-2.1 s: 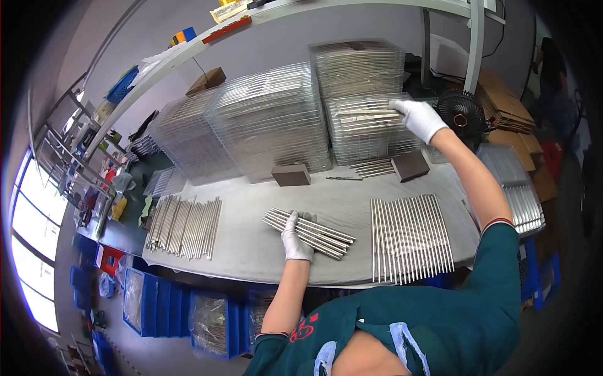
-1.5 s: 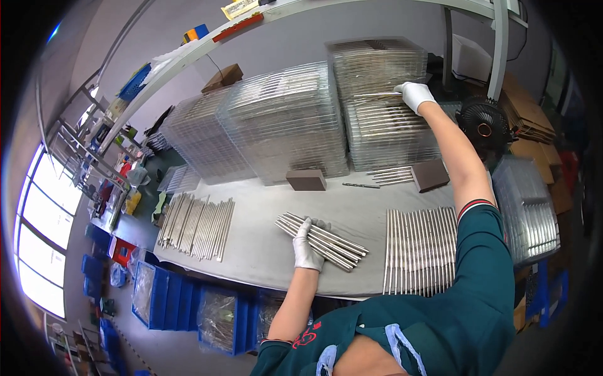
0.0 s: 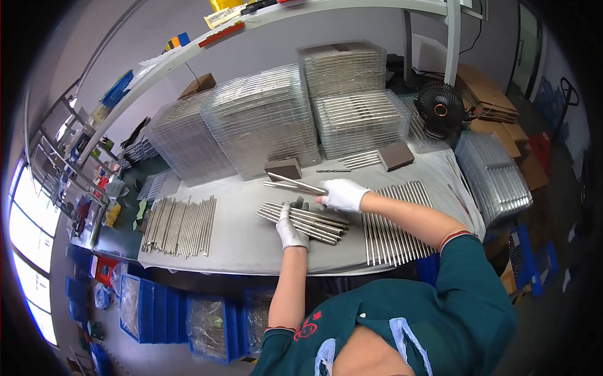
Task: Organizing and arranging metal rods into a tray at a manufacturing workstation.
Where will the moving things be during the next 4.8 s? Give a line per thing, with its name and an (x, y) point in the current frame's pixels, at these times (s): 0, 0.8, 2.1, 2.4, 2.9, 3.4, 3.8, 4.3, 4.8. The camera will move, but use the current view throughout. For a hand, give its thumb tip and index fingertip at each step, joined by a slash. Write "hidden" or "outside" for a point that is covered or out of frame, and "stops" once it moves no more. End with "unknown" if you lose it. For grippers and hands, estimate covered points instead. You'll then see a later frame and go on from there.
large bundle of metal rods: (303, 223) (293, 221) (291, 213) (299, 215) (306, 225) stops
clear plastic tray: (496, 169) (494, 171) (515, 139) (546, 131) (375, 92) (360, 109) (354, 109) stops
small bunch of metal rods: hidden hidden hidden hidden hidden hidden hidden (305, 201) (327, 165)
left hand: (286, 202)/(290, 203) (276, 206)/(282, 202) (270, 197)/(276, 191) (278, 201)/(286, 196) (286, 207)/(287, 205) (289, 210)/(288, 207) (289, 209)/(292, 207) (287, 205)/(291, 201) (290, 205)/(293, 203)
right hand: (315, 200)/(324, 199) (491, 189)/(493, 178) (529, 162)/(531, 159) unknown

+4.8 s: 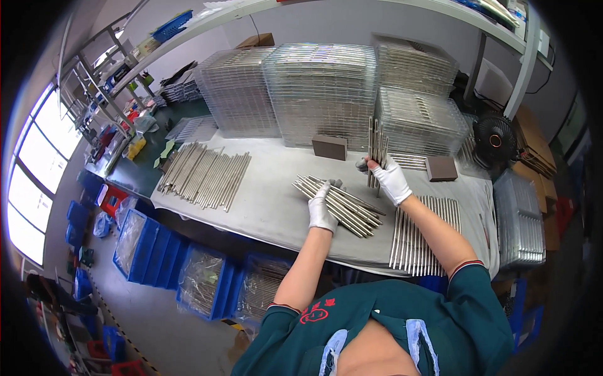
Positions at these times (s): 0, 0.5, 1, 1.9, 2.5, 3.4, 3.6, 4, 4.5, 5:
small bunch of metal rods: (377, 155) (372, 182) (422, 111) (419, 106) (412, 119) hidden hidden hidden hidden hidden
small bunch of metal rods: hidden hidden hidden hidden hidden (377, 161) (373, 157) (415, 92) (412, 93) (408, 93)
right hand: (367, 161)/(364, 158) (400, 162)/(393, 156) (444, 118)/(441, 110) (435, 111)/(430, 101) (333, 217)/(346, 203) (366, 167)/(361, 165) (371, 173)/(367, 169) (436, 104)/(432, 96) (430, 103)/(428, 95) (427, 100)/(420, 92)

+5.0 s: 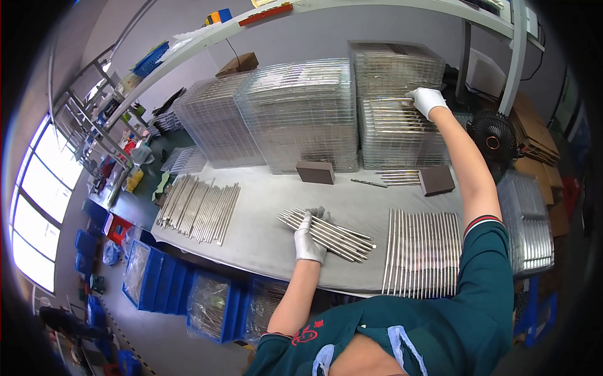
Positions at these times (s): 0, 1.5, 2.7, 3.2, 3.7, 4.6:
large bundle of metal rods: (327, 235) (327, 232) (339, 214) (339, 212) (344, 210) (329, 228)
clear plastic tray: (528, 221) (528, 221) hidden hidden hidden (566, 168)
left hand: (308, 212)/(312, 211) (312, 211)/(308, 203) (324, 194)/(319, 187) (323, 196)/(316, 188) (330, 193)/(324, 185) (314, 207)/(308, 199)
right hand: (417, 106)/(409, 97) (426, 95)/(426, 91) unknown

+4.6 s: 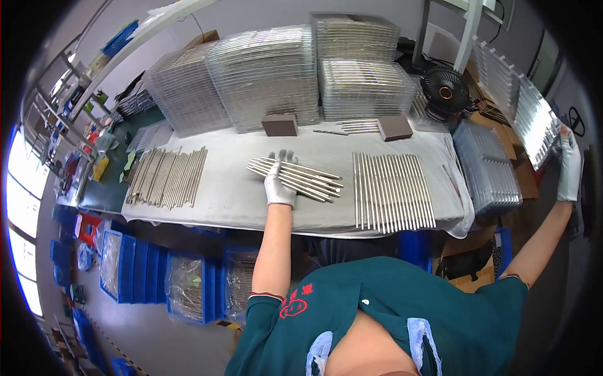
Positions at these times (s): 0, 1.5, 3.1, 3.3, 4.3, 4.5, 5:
large bundle of metal rods: (295, 179) (292, 185) (293, 183) (295, 183) (289, 170) (302, 168) (287, 168)
clear plastic tray: (516, 102) (314, 164) (367, 81) (367, 80) (362, 78) stops
left hand: (279, 159)/(273, 153) (270, 164)/(275, 158) (276, 164)/(271, 158) (278, 164)/(272, 158) (284, 148)/(288, 148) (318, 160)/(316, 156) (277, 146)/(286, 147)
right hand: (559, 126)/(553, 126) (368, 176)/(371, 167) (350, 86)/(348, 64) (350, 93)/(351, 72) (298, 188)/(300, 176) (309, 195)/(301, 191) (292, 184)/(292, 189)

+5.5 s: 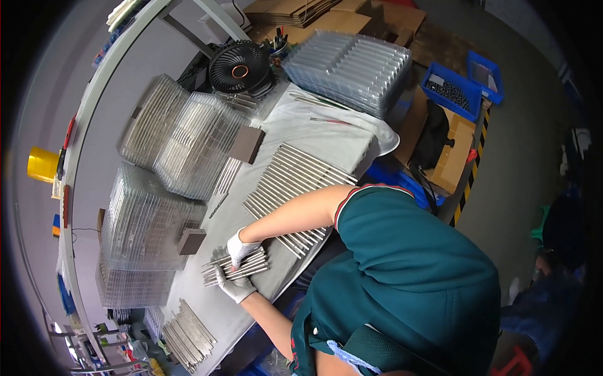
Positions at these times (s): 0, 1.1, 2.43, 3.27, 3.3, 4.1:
large bundle of metal rods: (236, 268) (249, 264) (249, 260) (250, 260) (250, 260) (241, 256)
small bunch of metal rods: hidden (228, 238) (182, 140) (177, 138) (177, 138) (178, 157)
left hand: (215, 264)/(213, 252) (224, 264)/(218, 257) (227, 259)/(219, 253) (226, 260)/(220, 253) (226, 260)/(220, 253) (231, 250)/(229, 243)
right hand: (232, 272)/(239, 263) (221, 209)/(217, 212) (194, 123)/(190, 119) (187, 125)/(182, 120) (186, 126)/(181, 120) (252, 243)/(235, 234)

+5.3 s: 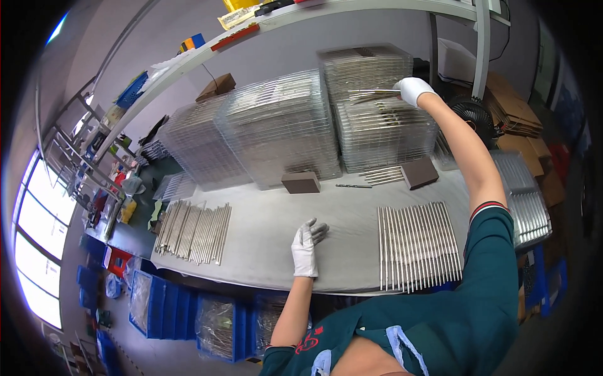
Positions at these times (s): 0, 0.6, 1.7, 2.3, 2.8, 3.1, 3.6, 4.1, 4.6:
large bundle of metal rods: (379, 93) (372, 94) (372, 105) hidden hidden hidden hidden hidden hidden
clear plastic tray: (523, 196) (523, 196) (523, 196) (523, 196) (516, 195) (518, 195) (546, 154) hidden hidden
single metal rod: hidden hidden (380, 66) (320, 249) (293, 256) (292, 257) (295, 256) (280, 249) (294, 229)
left hand: (303, 224)/(313, 219) (306, 226)/(316, 222) (308, 225)/(317, 222) (292, 224)/(310, 220) (266, 241)/(276, 231) (265, 241)/(276, 231) (267, 241)/(277, 229) (251, 244)/(261, 232) (271, 217)/(280, 213)
right hand: (400, 96)/(395, 89) (393, 99)/(389, 90) (395, 88)/(396, 86) (385, 252)/(380, 225) (518, 244)/(522, 238) (519, 243)/(522, 241) (577, 167)/(574, 173) unknown

